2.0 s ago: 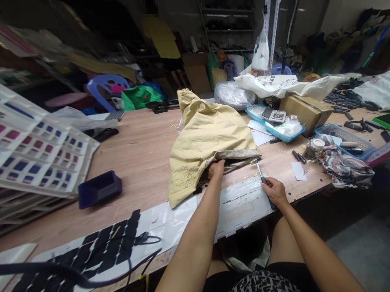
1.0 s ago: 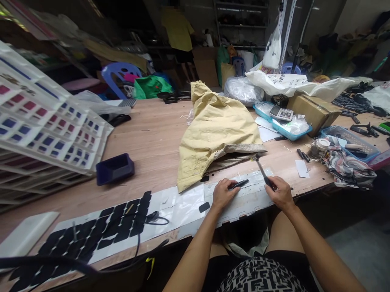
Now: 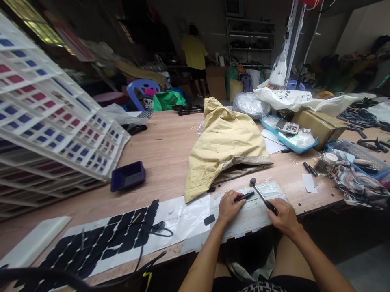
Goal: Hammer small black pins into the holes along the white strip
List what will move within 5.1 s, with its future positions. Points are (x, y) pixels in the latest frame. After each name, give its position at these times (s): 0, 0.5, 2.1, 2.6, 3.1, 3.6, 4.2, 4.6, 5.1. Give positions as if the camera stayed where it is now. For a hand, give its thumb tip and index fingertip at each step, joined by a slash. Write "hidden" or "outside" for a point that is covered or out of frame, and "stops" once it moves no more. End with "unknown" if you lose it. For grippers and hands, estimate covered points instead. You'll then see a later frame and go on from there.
small hammer with black handle: (264, 200) (276, 185) (275, 183) (275, 184) (275, 184) (275, 183) (275, 183) (261, 201) (262, 202)
small black plastic piece: (245, 196) (249, 207) hidden hidden hidden hidden hidden hidden hidden
left hand: (244, 199)/(244, 197) (248, 212)/(247, 209) (231, 170)/(229, 170) (232, 167)/(228, 168) (229, 167)/(227, 169) (240, 193)/(241, 189) (247, 195)/(245, 191) stops
right hand: (270, 208)/(266, 203) (275, 185)/(273, 184) (274, 185)/(273, 183) (274, 185)/(273, 184) (274, 185)/(273, 184) (274, 185)/(273, 184) (275, 186)/(273, 183) (267, 209)/(264, 204) (270, 212)/(264, 205)

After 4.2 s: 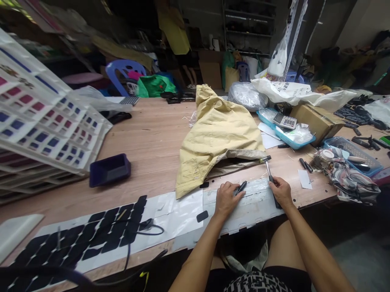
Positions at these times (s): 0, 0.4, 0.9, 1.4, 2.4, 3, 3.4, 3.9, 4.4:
small hammer with black handle: (271, 179) (257, 197) (257, 198) (268, 184) (268, 185) (268, 184) (269, 183) (254, 202) (253, 202)
small black plastic piece: hidden hidden hidden hidden hidden (232, 166) (237, 190) stops
left hand: (242, 191)/(240, 186) (239, 191)/(239, 188) (239, 191)/(240, 188) (240, 191)/(240, 189) (238, 172)/(237, 172) (234, 172)/(232, 174) (236, 194)/(236, 189) stops
right hand: (271, 182)/(269, 179) (262, 206)/(259, 201) (265, 209)/(259, 201) (268, 186)/(266, 184) (269, 187)/(266, 184) (268, 186)/(266, 184) (268, 187)/(267, 184) (260, 212)/(254, 205) (260, 212)/(254, 204)

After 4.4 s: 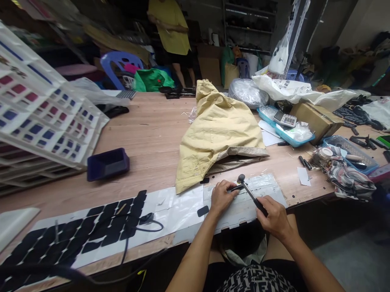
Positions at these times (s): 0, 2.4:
small hammer with black handle: (253, 198) (278, 183)
clear glass jar: (321, 159) (289, 181)
white jar lid: (327, 152) (300, 170)
left hand: (237, 190)/(237, 187) (266, 226)/(253, 194)
right hand: (260, 207)/(255, 200) (295, 169)/(303, 168)

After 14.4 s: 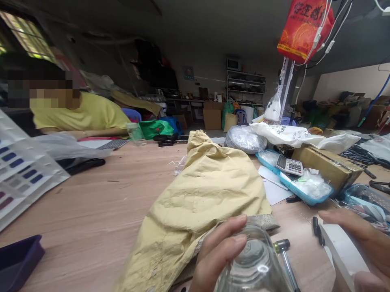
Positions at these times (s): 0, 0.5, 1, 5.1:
white jar lid: (344, 255) (354, 246) (332, 219) (332, 233)
right hand: (357, 273)/(321, 214) (376, 253)/(337, 213) (330, 217)/(322, 206) (331, 235)/(319, 215)

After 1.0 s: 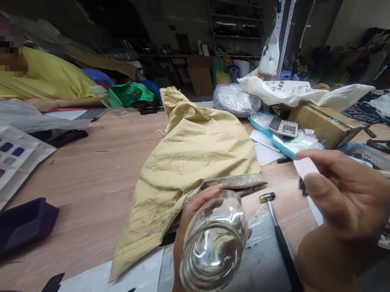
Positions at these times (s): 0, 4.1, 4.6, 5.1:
clear glass jar: (214, 242) hidden hidden (237, 233)
white jar lid: (308, 173) (304, 187) (330, 208) (244, 222)
right hand: (305, 170)/(301, 160) (300, 190)/(294, 169) (351, 217)/(313, 157) (247, 240)/(219, 216)

